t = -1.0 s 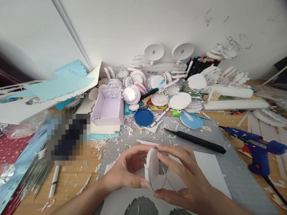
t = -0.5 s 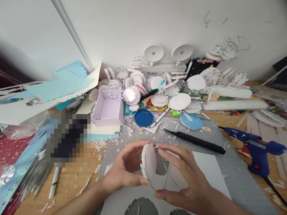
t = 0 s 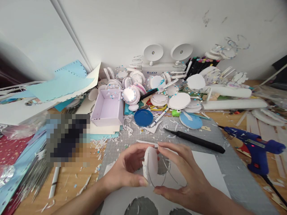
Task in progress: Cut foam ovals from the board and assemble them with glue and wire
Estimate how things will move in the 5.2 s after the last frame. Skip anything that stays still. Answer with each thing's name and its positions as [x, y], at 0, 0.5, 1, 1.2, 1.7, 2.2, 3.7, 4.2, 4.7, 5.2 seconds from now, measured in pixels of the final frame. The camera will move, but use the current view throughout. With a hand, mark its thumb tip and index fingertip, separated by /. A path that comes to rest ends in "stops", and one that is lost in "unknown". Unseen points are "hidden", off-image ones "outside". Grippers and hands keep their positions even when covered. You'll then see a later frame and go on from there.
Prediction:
white foam oval: [150, 165] [153, 166] [141, 146] [143, 150] [146, 153] [145, 149] [146, 154] [149, 160] [151, 171] [147, 162]
thin silver wire: [164, 174] [164, 173] [148, 161] [151, 167] [152, 172] [151, 168] [176, 168] [176, 168] [176, 173] [177, 170]
left hand: [148, 187]/[154, 148] [150, 188]/[155, 150] [132, 145]/[144, 135] [133, 147]/[147, 139] [140, 163]/[147, 139] [139, 158]/[145, 137] [140, 162]/[147, 140] [143, 171]/[152, 145] [142, 173]/[158, 155] [141, 173]/[150, 146]
right hand: [156, 185]/[158, 149] [157, 184]/[158, 150] [169, 176]/[166, 177] [163, 168]/[160, 165] [158, 177]/[153, 174] [155, 175]/[151, 168] [175, 183]/[164, 181] [177, 192]/[164, 189] [174, 195]/[161, 195] [182, 184]/[170, 186]

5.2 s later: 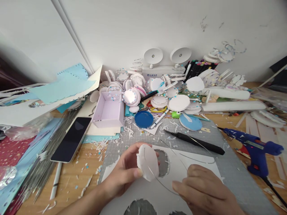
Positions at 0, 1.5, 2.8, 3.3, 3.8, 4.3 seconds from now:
white foam oval: [148, 162] [149, 163] [151, 165] [151, 169] [153, 170] [150, 164]
thin silver wire: [177, 170] [174, 170] [172, 167] [172, 165] [170, 169] [169, 164]
left hand: [142, 173]/[150, 147] [143, 176]/[151, 144] [143, 165]/[155, 148] [142, 167]/[158, 152] [146, 164]/[160, 154] [140, 152]/[159, 153]
right hand: [182, 184]/[171, 186] [172, 190]/[171, 199] [170, 189]/[158, 190] [174, 191]/[164, 193] [167, 187]/[156, 189] [178, 183]/[164, 188]

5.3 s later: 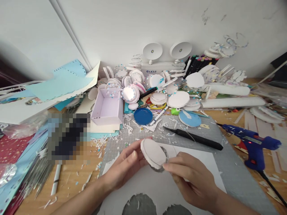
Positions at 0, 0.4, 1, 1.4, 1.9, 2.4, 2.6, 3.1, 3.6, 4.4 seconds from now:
white foam oval: [153, 153] [150, 152] [149, 159] [152, 167] [148, 166] [147, 177] [147, 178] [147, 176] [149, 170] [155, 163]
thin silver wire: [168, 155] [165, 155] [169, 159] [169, 169] [166, 170] [168, 175] [169, 176] [169, 175] [167, 170] [155, 175]
left hand: [137, 153]/[152, 140] [152, 171]/[152, 140] [143, 168]/[157, 150] [142, 168]/[161, 161] [134, 171]/[161, 158] [127, 182]/[163, 169] [128, 184]/[165, 172] [130, 183]/[162, 168] [136, 180]/[161, 159] [147, 150]/[149, 167]
right hand: [174, 169]/[164, 169] [165, 173]/[156, 171] [174, 172]/[163, 182] [170, 175]/[161, 184] [183, 171]/[175, 169] [187, 170]/[181, 159] [172, 171]/[175, 161] [185, 176]/[183, 168] [184, 181]/[186, 175] [166, 155]/[168, 166]

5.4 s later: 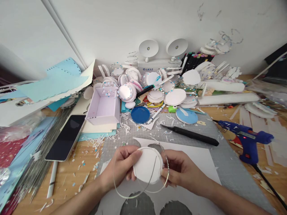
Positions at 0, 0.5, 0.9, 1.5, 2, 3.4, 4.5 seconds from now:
white foam oval: [148, 165] [147, 160] [148, 161] [145, 176] [151, 154] [154, 172] [152, 163]
thin silver wire: [148, 173] [151, 164] [155, 166] [145, 180] [164, 166] [162, 180] [163, 170]
left hand: [144, 150]/[140, 167] [143, 152]/[141, 165] [133, 146]/[140, 164] [147, 157]/[144, 165] [146, 160]/[150, 174] [145, 168]/[135, 187] [134, 154]/[148, 164]
right hand: [159, 172]/[163, 175] [156, 164]/[165, 166] [157, 165]/[166, 165] [153, 171]/[164, 184] [163, 153]/[172, 168] [160, 168]/[162, 185] [161, 152]/[168, 174]

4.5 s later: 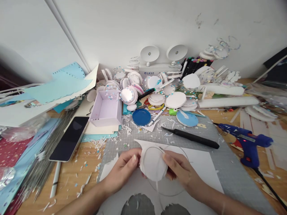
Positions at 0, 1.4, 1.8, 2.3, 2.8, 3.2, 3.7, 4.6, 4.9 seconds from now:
white foam oval: [153, 164] [131, 160] [133, 161] [132, 160] [135, 162] [136, 164] [132, 161] [145, 161] [152, 160]
thin silver wire: [164, 171] [144, 162] [140, 156] [140, 155] [143, 157] [145, 156] [149, 172] [154, 162] [157, 171]
black utility knife: [191, 137] [183, 140] [151, 180] [155, 176] [155, 174] [156, 172] [183, 133] [190, 138] [190, 138]
left hand: [136, 155]/[150, 165] [134, 170]/[136, 150] [133, 174]/[135, 156] [134, 171]/[135, 157] [139, 171]/[138, 161] [138, 174]/[139, 163] [136, 162]/[147, 153] [141, 170]/[145, 143] [151, 159]/[153, 154]
right hand: [162, 154]/[168, 175] [179, 147]/[178, 134] [154, 184]/[152, 171] [161, 178]/[156, 166] [161, 177]/[155, 162] [162, 171]/[157, 160] [180, 135]/[182, 130] [157, 155]/[155, 166] [162, 153]/[167, 167]

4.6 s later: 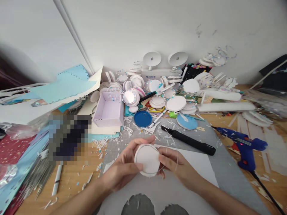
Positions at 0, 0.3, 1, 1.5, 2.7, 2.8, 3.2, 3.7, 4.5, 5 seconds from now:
white foam oval: [148, 160] [154, 159] [152, 158] [147, 164] [145, 156] [145, 156] [146, 158] [142, 160] [142, 156] [144, 158]
thin silver wire: [156, 161] [159, 170] [149, 167] [147, 166] [160, 154] [159, 155] [158, 160] [157, 166] [159, 164] [159, 163]
left hand: [144, 168]/[147, 143] [153, 159]/[155, 154] [153, 158]/[153, 147] [157, 184]/[149, 138] [152, 171]/[149, 138] [154, 174]/[149, 139] [155, 184]/[156, 148] [149, 181]/[153, 151] [151, 163]/[153, 144] [153, 165]/[156, 148]
right hand: [158, 155]/[157, 166] [163, 154]/[168, 167] [162, 153]/[160, 159] [157, 157]/[157, 166] [167, 158]/[164, 156] [166, 162]/[163, 161] [170, 171]/[164, 169] [166, 181]/[158, 170] [161, 183]/[152, 166] [161, 178]/[151, 171]

